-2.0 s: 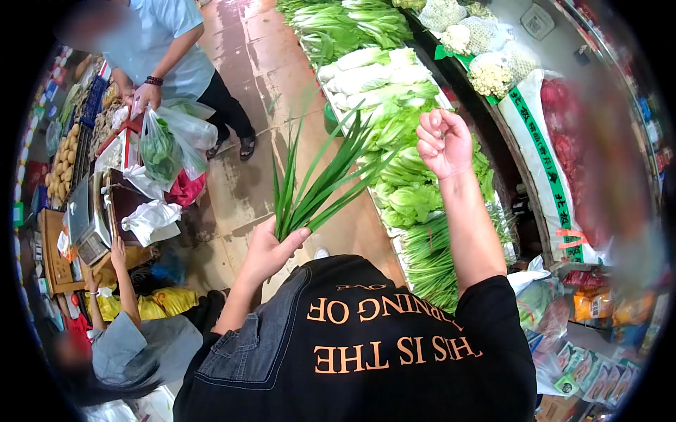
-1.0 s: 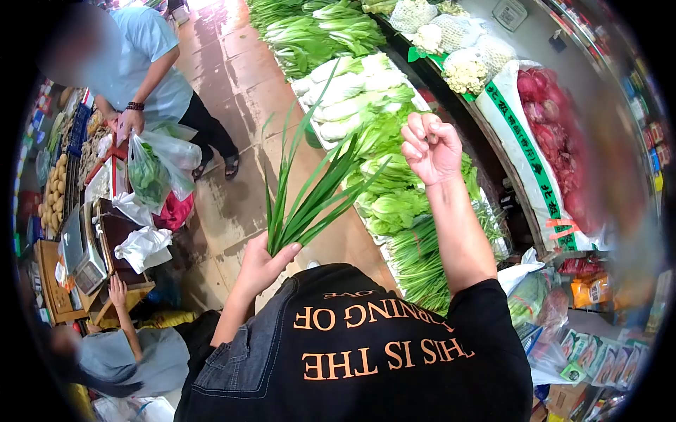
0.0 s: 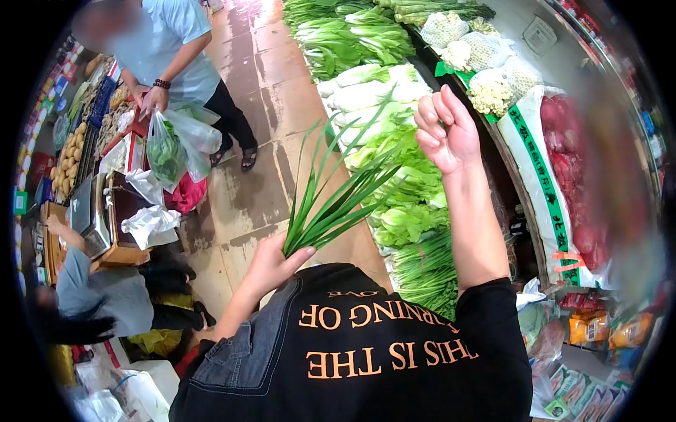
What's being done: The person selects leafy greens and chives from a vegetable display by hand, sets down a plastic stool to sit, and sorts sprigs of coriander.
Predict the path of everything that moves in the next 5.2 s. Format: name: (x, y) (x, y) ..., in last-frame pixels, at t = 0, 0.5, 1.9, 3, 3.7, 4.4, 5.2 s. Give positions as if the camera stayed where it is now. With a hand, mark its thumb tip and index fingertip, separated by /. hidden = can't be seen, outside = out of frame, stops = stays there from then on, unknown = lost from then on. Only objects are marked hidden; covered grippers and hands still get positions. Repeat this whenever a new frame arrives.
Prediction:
bunch of green chives: (322, 211) (323, 216) (313, 255) (302, 248) (311, 242) (322, 234) (329, 229)
left hand: (310, 250)/(306, 239) (311, 256)/(306, 244) (298, 290)/(292, 279) (280, 296)/(275, 281) (290, 289)/(285, 279) (301, 273)/(296, 271) (293, 255)/(288, 243)
right hand: (446, 90)/(448, 115) (414, 108)/(401, 95) (406, 132)/(401, 142) (351, 159)/(349, 165) (392, 124)/(387, 127) (440, 136)/(432, 139) (372, 170)/(363, 171)

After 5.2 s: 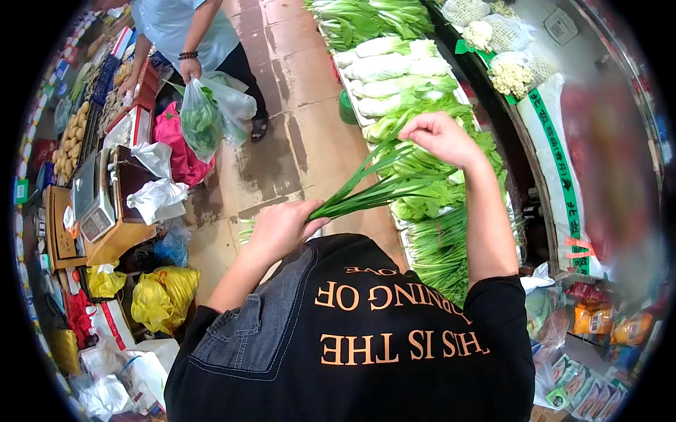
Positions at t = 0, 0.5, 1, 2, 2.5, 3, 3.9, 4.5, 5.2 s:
bunch of green chives: (364, 194) (333, 179) (310, 173) (316, 145) (299, 80) (332, 90) (392, 157) (465, 240) (500, 298)
left hand: (324, 222)/(318, 210) (293, 208)/(288, 196) (271, 198)/(268, 189) (279, 166)/(275, 168) (280, 81)/(298, 90) (326, 74)/(343, 75) (401, 176)/(402, 165) (470, 259)/(464, 249) (409, 253)/(405, 246)
right hand: (410, 135)/(400, 135) (359, 119)/(348, 120) (310, 118)/(306, 116) (356, 67)/(353, 70) (446, 96)/(441, 105) (382, 149)/(375, 146) (380, 204)/(366, 213) (440, 279)/(433, 282) (487, 315)/(483, 315)

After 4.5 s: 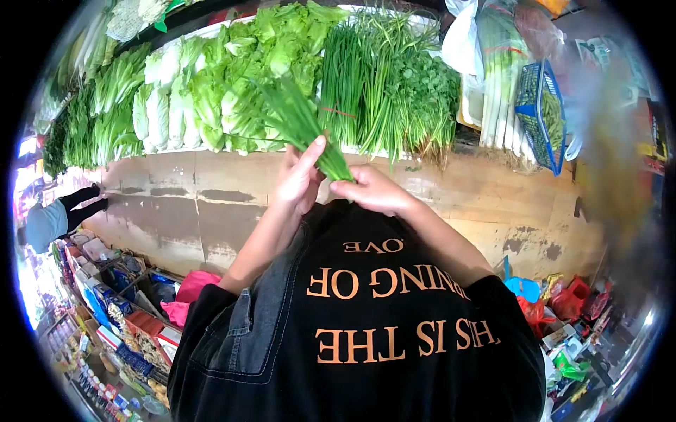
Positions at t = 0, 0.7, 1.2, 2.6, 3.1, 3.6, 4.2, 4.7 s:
bunch of green chives: (301, 127) (433, 91) (430, 101) (397, 39) (345, 88) (342, 88) (349, 93) (349, 93)
single chive leaf: hidden hidden hidden (297, 196) (247, 195) (259, 177) (293, 173) (332, 166)
left hand: (320, 139)/(315, 131) (332, 163)/(327, 160) (339, 152)/(340, 152) (287, 196)/(287, 194) (249, 197)/(249, 197) (255, 176)/(257, 175) (290, 173)/(291, 172) (325, 164)/(326, 158)
right hand: (332, 186)/(336, 192) (440, 126)/(436, 130) (433, 120)/(429, 133) (383, 55)/(381, 67) (331, 122)/(341, 131) (327, 124)/(342, 140) (350, 144)/(353, 148) (348, 182)/(346, 177)

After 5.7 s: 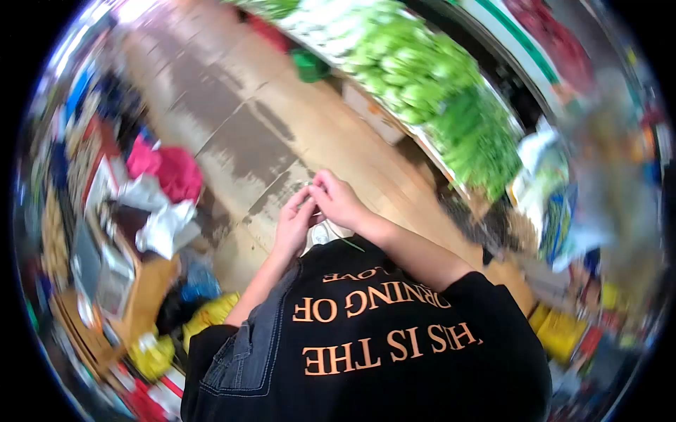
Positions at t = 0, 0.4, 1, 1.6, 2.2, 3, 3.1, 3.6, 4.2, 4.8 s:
single chive leaf: (336, 232) (286, 313) (275, 408) outside outside hidden hidden hidden hidden hidden
left hand: (314, 198)/(318, 186) (281, 307)/(262, 293) (268, 400)/(260, 396) outside unknown
right hand: (312, 186)/(315, 185) (263, 276)/(260, 294) (256, 399)/(258, 402) outside outside (407, 309)/(407, 307) (416, 302)/(416, 300) (414, 293)/(414, 289) (406, 259)/(408, 254) (440, 276)/(440, 275)

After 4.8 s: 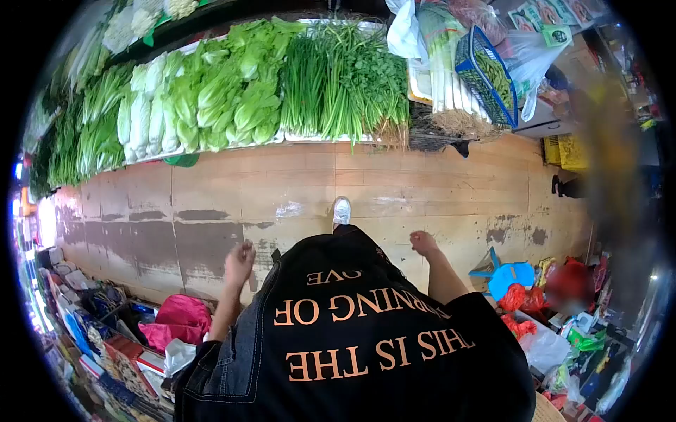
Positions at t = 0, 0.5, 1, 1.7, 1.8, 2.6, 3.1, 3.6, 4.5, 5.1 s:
coriander sprig with root: hidden hidden hidden hidden hidden hidden (394, 89) (358, 22) (289, 18) (302, 20)
left hand: (252, 252)/(251, 247) (252, 217)/(252, 216) (224, 150)/(226, 147) outside outside outside (327, 55)/(331, 51) (324, 39)/(329, 39) (289, 23)/(291, 24) (307, 29)/(305, 32)
right hand: (410, 238)/(411, 235) (395, 177)/(394, 178) (383, 165)/(385, 164) (387, 145)/(388, 146) (388, 142)/(389, 142) (387, 115)/(391, 119) (395, 100)/(399, 98) (373, 34)/(375, 32) (335, 29)/(331, 30) (327, 29)/(323, 31)

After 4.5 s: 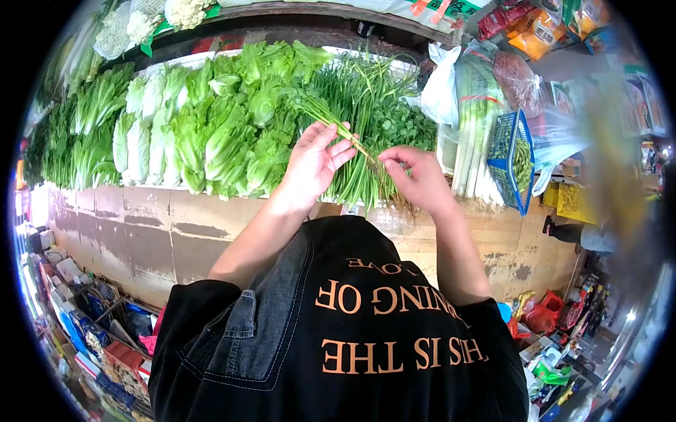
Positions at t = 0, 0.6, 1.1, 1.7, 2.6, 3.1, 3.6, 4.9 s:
coriander sprig with root: (333, 120) (348, 119) (374, 122) (366, 173) (349, 150) (404, 152) (417, 232) (385, 241)
left hand: (332, 126)/(333, 125) (353, 138)/(349, 135) (368, 155)/(369, 144) (358, 184)/(356, 181) (347, 163)/(347, 165) (401, 165)/(400, 167) (411, 238)/(412, 237) (386, 260)/(381, 250)
right hand: (392, 163)/(385, 158) (378, 146)/(372, 143) (378, 147)/(371, 138) (378, 165)/(367, 164) (419, 163)/(419, 157) (436, 241)/(435, 239) (341, 348)/(340, 345) (395, 349)/(396, 345)

